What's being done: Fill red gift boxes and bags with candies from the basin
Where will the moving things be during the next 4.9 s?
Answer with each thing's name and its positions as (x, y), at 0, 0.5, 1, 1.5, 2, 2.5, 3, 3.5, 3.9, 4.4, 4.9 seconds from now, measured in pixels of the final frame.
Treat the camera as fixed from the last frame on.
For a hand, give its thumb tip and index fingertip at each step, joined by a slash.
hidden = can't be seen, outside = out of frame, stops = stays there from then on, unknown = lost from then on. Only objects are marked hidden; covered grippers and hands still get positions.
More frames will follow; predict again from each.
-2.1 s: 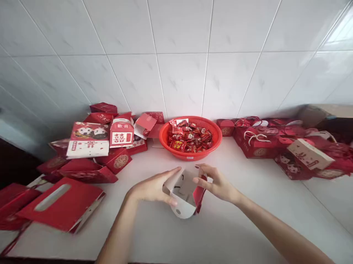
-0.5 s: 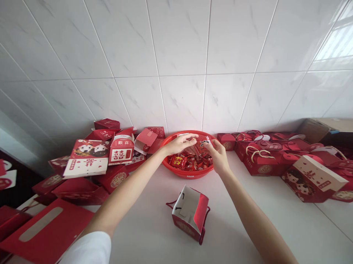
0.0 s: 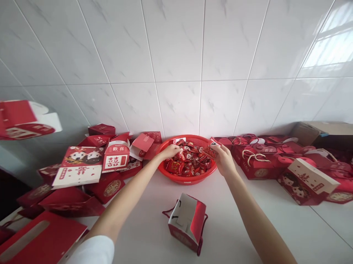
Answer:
small red gift box with cord handles: (187, 223) (187, 223) (187, 223) (187, 223) (187, 223) (187, 223) (187, 223) (187, 223) (189, 223) (192, 217) (192, 217)
handful of red wrapped candies: (213, 147) (202, 154) (212, 153) (212, 154) (212, 154) (211, 155) (208, 157) (205, 165) (197, 189) (191, 189) (188, 212)
left hand: (184, 153)/(181, 156) (195, 149)/(192, 144) (190, 159)/(190, 158) (194, 151)/(194, 154) (193, 153)/(200, 146) (186, 171)/(190, 171) (194, 156)/(190, 150) (195, 168)/(185, 167) (174, 202)/(177, 203) (186, 208)/(183, 201) (180, 227)/(187, 194)
right hand: (209, 144)/(211, 145) (199, 150)/(200, 149) (211, 145)/(212, 147) (207, 147)/(207, 147) (207, 147)/(207, 147) (206, 149)/(205, 147) (204, 150)/(203, 149) (197, 167)/(196, 162) (191, 200)/(184, 197) (187, 195)/(183, 199) (193, 196)/(192, 196)

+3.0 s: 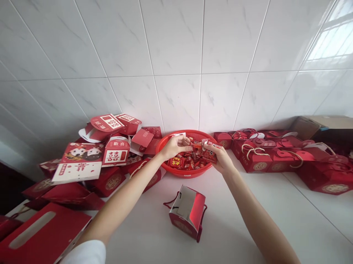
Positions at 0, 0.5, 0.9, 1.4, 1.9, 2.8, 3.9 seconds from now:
small red gift box with cord handles: (188, 211) (188, 211) (188, 213) (191, 208) (191, 208) (193, 208) (197, 211)
handful of red wrapped candies: (207, 151) (204, 158) (196, 181) (190, 181) (187, 202) (187, 202) hidden
left hand: (194, 150)/(189, 144) (194, 161)/(185, 160) (173, 193)/(176, 194) (185, 200)/(183, 193) (179, 216)/(186, 186) (184, 213)/(189, 179) (198, 200)/(193, 201)
right hand: (203, 144)/(202, 143) (196, 159)/(195, 155) (190, 191)/(183, 188) (186, 186)/(182, 191) (193, 188)/(191, 188) (197, 208)/(202, 206) (206, 197)/(208, 203)

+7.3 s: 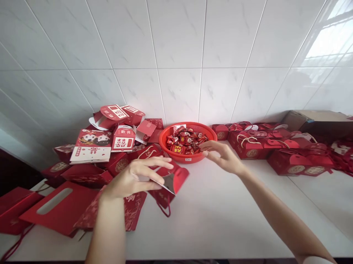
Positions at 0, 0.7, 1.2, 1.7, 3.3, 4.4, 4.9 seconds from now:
small red gift box with cord handles: (168, 183) (193, 180) (195, 185) (194, 186) (195, 176) stops
left hand: (163, 185)/(164, 185) (188, 186)/(192, 185) (189, 188)/(193, 192) (186, 187)/(195, 162) (191, 147)/(196, 145) (198, 134)/(201, 133) (203, 125)/(203, 131)
right hand: (203, 153)/(200, 149) (197, 179)/(194, 168) (200, 181)/(213, 184) (200, 190)/(191, 193) (204, 132)/(203, 136) (198, 134)/(201, 134) (200, 133)/(205, 135)

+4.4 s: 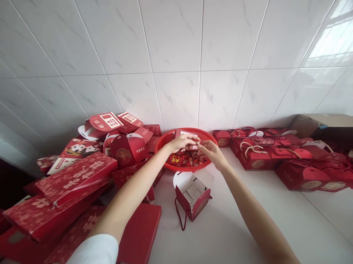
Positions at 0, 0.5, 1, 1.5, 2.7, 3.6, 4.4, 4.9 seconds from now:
handful of red wrapped candies: (197, 147) (202, 147) (205, 145) (215, 145) (213, 147) (223, 144) (217, 142) (212, 148)
left hand: (197, 144)/(200, 142) (202, 134)/(202, 141) (206, 126)/(207, 131) (201, 153)/(197, 150) (208, 141)/(210, 139) (187, 149)/(187, 150) (204, 136)/(208, 138) (203, 146)/(205, 143)
right hand: (196, 144)/(200, 144) (198, 144)/(204, 146) (195, 148)/(200, 144) (213, 135)/(212, 139) (207, 138)/(209, 141) (219, 135)/(221, 138) (214, 135)/(216, 139) (204, 146)/(205, 147)

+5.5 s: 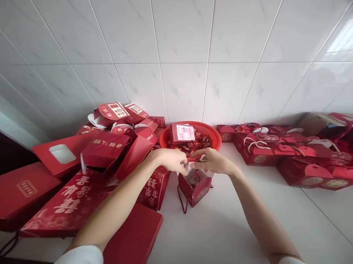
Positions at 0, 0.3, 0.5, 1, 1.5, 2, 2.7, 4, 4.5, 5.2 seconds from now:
small red gift box with cord handles: (195, 186) (195, 185) (195, 186) (194, 186) (194, 187) (197, 184) (206, 195) (213, 196) (215, 196) (215, 198)
handful of red wrapped candies: (199, 158) (194, 162) (193, 184) (193, 184) (193, 184) (193, 184) (193, 184) hidden hidden hidden
flat plain red box: (132, 235) (132, 235) (132, 235) (125, 244) (136, 230) (147, 206) stops
left hand: (186, 173)/(184, 175) (186, 176)/(181, 177) (185, 173)/(175, 175) (181, 162)/(176, 166) (186, 176)/(188, 171) (179, 178)/(187, 182) (187, 182)/(198, 194) (209, 194)/(209, 188) stops
right hand: (190, 166)/(192, 163) (185, 159)/(195, 167) (184, 160)/(191, 168) outside/(135, 251) (155, 239)/(151, 232) (183, 213)/(174, 207) (226, 199)/(226, 183) (223, 183)/(220, 177) (222, 173)/(219, 175) (225, 170)/(227, 168)

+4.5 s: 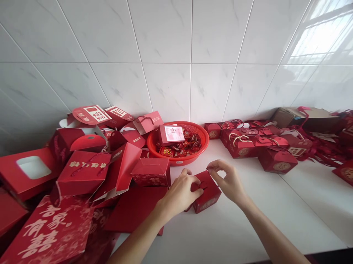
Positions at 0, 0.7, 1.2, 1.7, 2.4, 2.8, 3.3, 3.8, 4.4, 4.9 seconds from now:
small red gift box with cord handles: (205, 191) (205, 193) (205, 193) (207, 189) (247, 180) (318, 185) (305, 156) (304, 165) stops
flat plain red box: (135, 210) (135, 210) (135, 210) (135, 210) (135, 210) (135, 210) (135, 210) (135, 210) (135, 210) (153, 230)
small red floral box: (151, 172) (151, 172) (151, 172) (151, 172) (151, 172) (151, 172) (151, 172) (151, 172) (168, 176) (209, 196)
left hand: (201, 190)/(201, 188) (202, 191)/(202, 187) (205, 189)/(204, 181) (204, 151)/(211, 150) (224, 193)/(226, 181) (218, 200)/(221, 196) (210, 203)/(215, 198) (159, 191)/(164, 189) (158, 219)/(165, 205) (158, 210)/(149, 192)
right hand: (211, 168)/(208, 171) (213, 165)/(214, 163) (213, 164)/(217, 162) (206, 171)/(200, 165) (265, 152)/(272, 147) (328, 151)/(335, 145) (302, 136)/(303, 132) (239, 134)/(243, 131) (176, 172)/(175, 151) (214, 174)/(215, 173)

